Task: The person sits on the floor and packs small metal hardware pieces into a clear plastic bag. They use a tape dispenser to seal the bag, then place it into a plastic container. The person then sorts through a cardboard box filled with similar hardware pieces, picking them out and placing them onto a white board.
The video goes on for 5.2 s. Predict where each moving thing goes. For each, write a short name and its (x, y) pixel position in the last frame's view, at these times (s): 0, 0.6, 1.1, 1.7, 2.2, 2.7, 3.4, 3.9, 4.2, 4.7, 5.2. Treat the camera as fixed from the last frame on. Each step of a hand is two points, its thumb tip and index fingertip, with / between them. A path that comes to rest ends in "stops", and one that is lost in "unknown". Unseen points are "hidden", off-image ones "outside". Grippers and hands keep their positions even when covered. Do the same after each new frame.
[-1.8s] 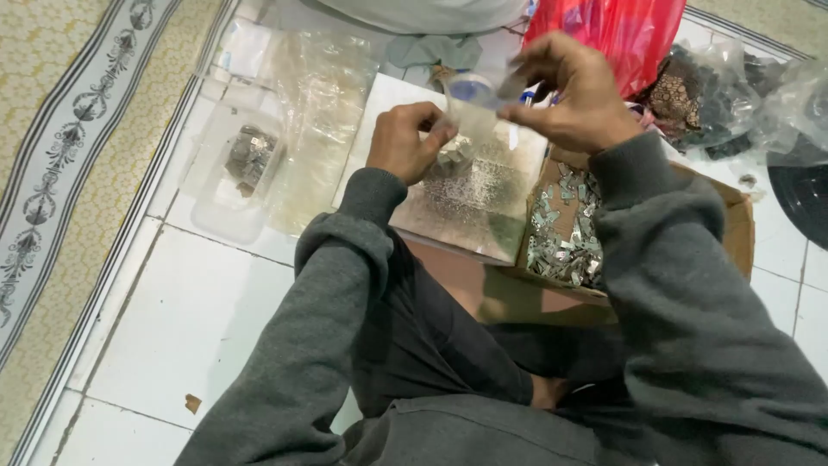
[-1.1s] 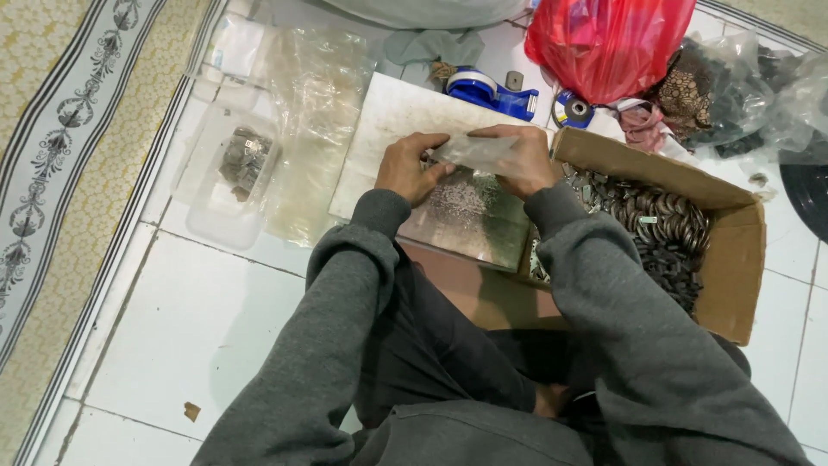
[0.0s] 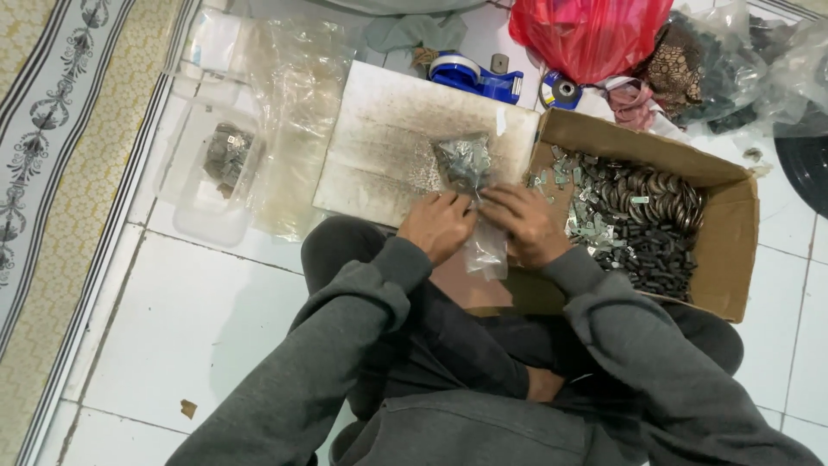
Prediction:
clear plastic bag of metal pieces: (467, 176) (464, 172) (462, 174) (465, 155) (463, 154) (463, 151) (462, 149) (462, 143) (462, 150) (463, 166) (463, 165)
left hand: (464, 218)/(464, 219) (453, 217)/(457, 213) (450, 220)/(453, 219) (446, 204)/(449, 204) (447, 230)/(440, 235) (444, 188)/(440, 195) (442, 188)/(415, 169) (461, 209)/(456, 198) (455, 206)/(451, 211) (453, 214)/(454, 214) (444, 178)/(443, 178)
right hand: (490, 219)/(479, 211) (494, 209)/(464, 178) (481, 214)/(458, 183) (478, 218)/(475, 203) (482, 242)/(471, 229) (480, 210)/(484, 193) (483, 190)/(507, 158) (468, 210)/(462, 188) (474, 208)/(470, 204) (478, 215)/(467, 207) (480, 184)/(488, 172)

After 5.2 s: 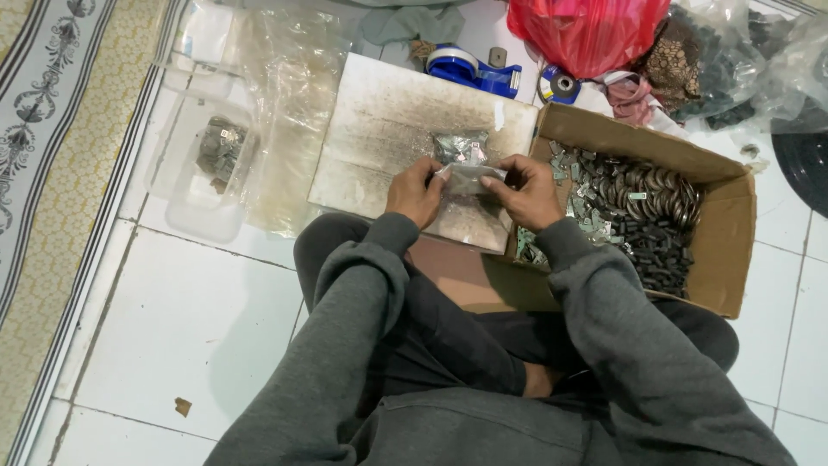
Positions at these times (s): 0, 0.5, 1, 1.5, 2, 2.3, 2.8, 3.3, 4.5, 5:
strip of clear tape: hidden hidden hidden hidden hidden hidden hidden hidden (511, 54) (518, 78)
left hand: (442, 174)/(441, 174) (433, 149)/(431, 164) (439, 154)/(431, 166) (494, 153)/(460, 111) (493, 170)/(452, 117) (494, 172)/(451, 116) (496, 158)/(454, 111) (477, 71)/(467, 63) (501, 81)/(490, 50) (513, 74)/(488, 43)
right hand: (479, 180)/(487, 167) (487, 151)/(488, 154) (461, 182)/(455, 147) (430, 176)/(443, 117) (427, 169)/(439, 121) (426, 170)/(441, 120) (425, 186)/(443, 119) (528, 88)/(527, 70) (519, 51)/(527, 67) (523, 78)/(542, 91)

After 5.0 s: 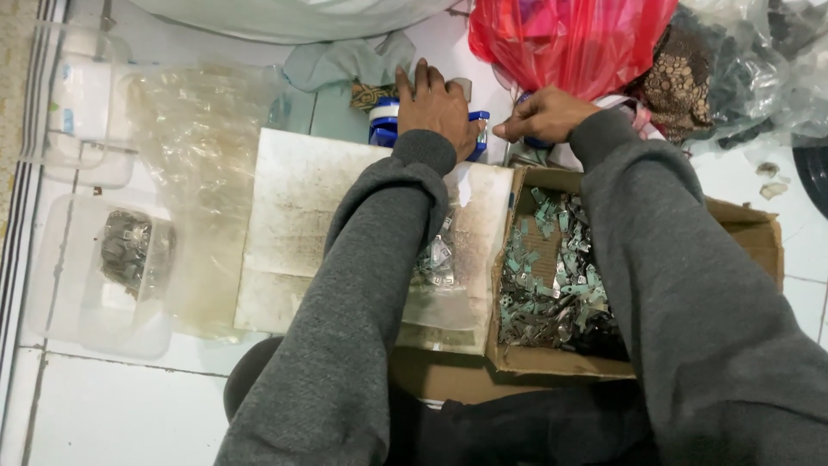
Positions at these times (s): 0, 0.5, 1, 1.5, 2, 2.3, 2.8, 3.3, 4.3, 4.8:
clear plastic bag of metal pieces: (440, 263) (440, 263) (440, 263) (440, 263) (440, 263) (440, 263) (440, 263) (440, 263) (434, 237) (436, 235)
strip of clear tape: (489, 131) (486, 144) (516, 132) (526, 157) (536, 210) (541, 227) (550, 234) (524, 225) hidden hidden
left hand: (483, 124)/(448, 86) (479, 122)/(442, 66) (488, 108)/(494, 72) (521, 174)/(530, 137) (522, 216)/(554, 141) (529, 249)/(562, 170) (553, 264)/(561, 160) (507, 249)/(484, 150) (409, 295)/(411, 293) (412, 251)/(406, 240)
right hand: (495, 132)/(520, 145) (489, 145)/(506, 153) (537, 137)/(526, 134) (551, 185)/(532, 175) (565, 222)/(525, 212) (568, 239)/(507, 212) (600, 275)/(501, 177) (543, 221)/(535, 221) (459, 326)/(467, 274) (470, 263)/(494, 224)

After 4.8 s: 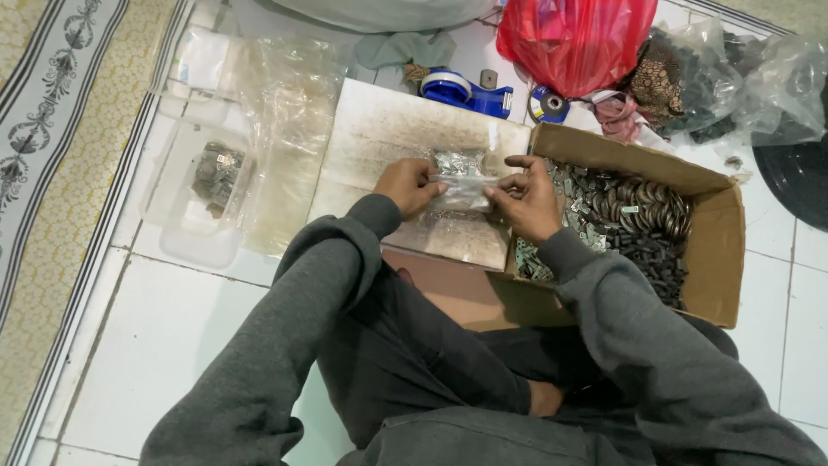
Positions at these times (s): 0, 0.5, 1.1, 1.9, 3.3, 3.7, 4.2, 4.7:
left hand: (441, 186)/(436, 180) (442, 168)/(432, 172) (441, 163)/(431, 169) (441, 162)/(432, 168) (464, 169)/(422, 155) (465, 168)/(425, 157) (463, 174)/(422, 161) (464, 198)/(461, 141)
right hand: (489, 188)/(508, 160) (486, 176)/(512, 153) (481, 171)/(485, 165) (468, 163)/(476, 153) (454, 142)/(469, 140) (457, 147)/(465, 141) (478, 135)/(478, 129) (443, 191)/(454, 141)

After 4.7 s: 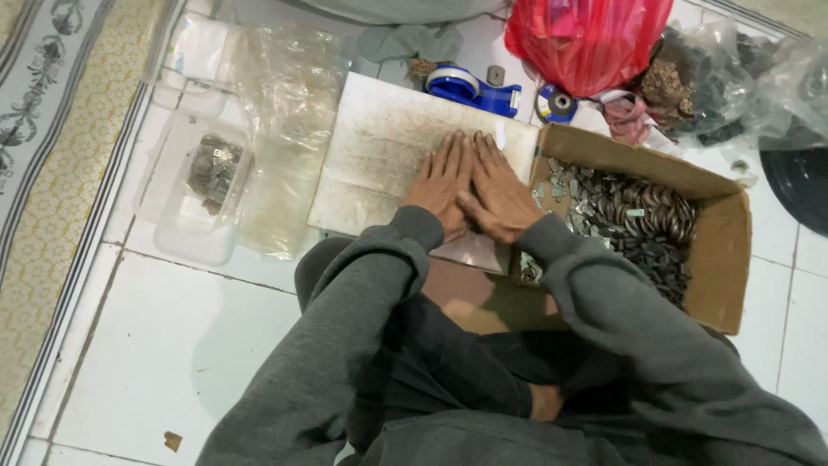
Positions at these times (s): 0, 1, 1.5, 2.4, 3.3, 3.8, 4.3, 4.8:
clear plastic bag of metal pieces: hidden hidden hidden (482, 140) (483, 144) (388, 121) (206, 196) (195, 210)
left hand: (470, 200)/(470, 141) (465, 201)/(466, 141) (463, 217)/(465, 141) (501, 153)/(472, 149) (490, 161)/(474, 148) (389, 151)/(365, 131) (211, 220)/(183, 221) (185, 226)/(154, 229)
right hand: (451, 194)/(462, 142) (446, 188)/(476, 136) (446, 190)/(471, 136) (508, 108)/(508, 94) (502, 144)/(506, 139) (415, 124)/(419, 107) (243, 190)/(234, 166) (218, 213)/(206, 186)

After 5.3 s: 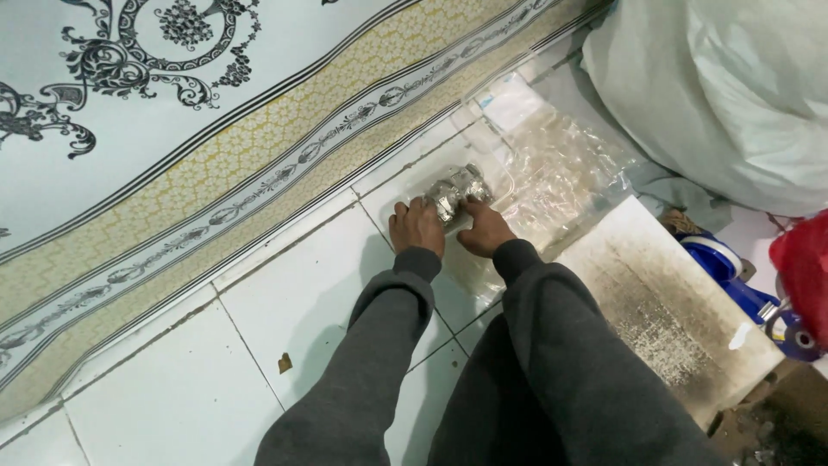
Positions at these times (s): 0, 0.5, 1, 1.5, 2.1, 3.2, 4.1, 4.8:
left hand: (435, 223)/(429, 211) (432, 212)/(431, 224) (430, 214)/(428, 222) (480, 252)/(463, 217) (740, 455)/(756, 457) (737, 403)/(738, 402) (738, 425)/(733, 406) (705, 387)/(698, 390)
right hand: (462, 232)/(459, 204) (465, 240)/(461, 210) (517, 264)/(517, 225) (676, 416)/(681, 384) outside (689, 440)/(697, 421) (725, 414)/(725, 408) (698, 417)/(716, 405)

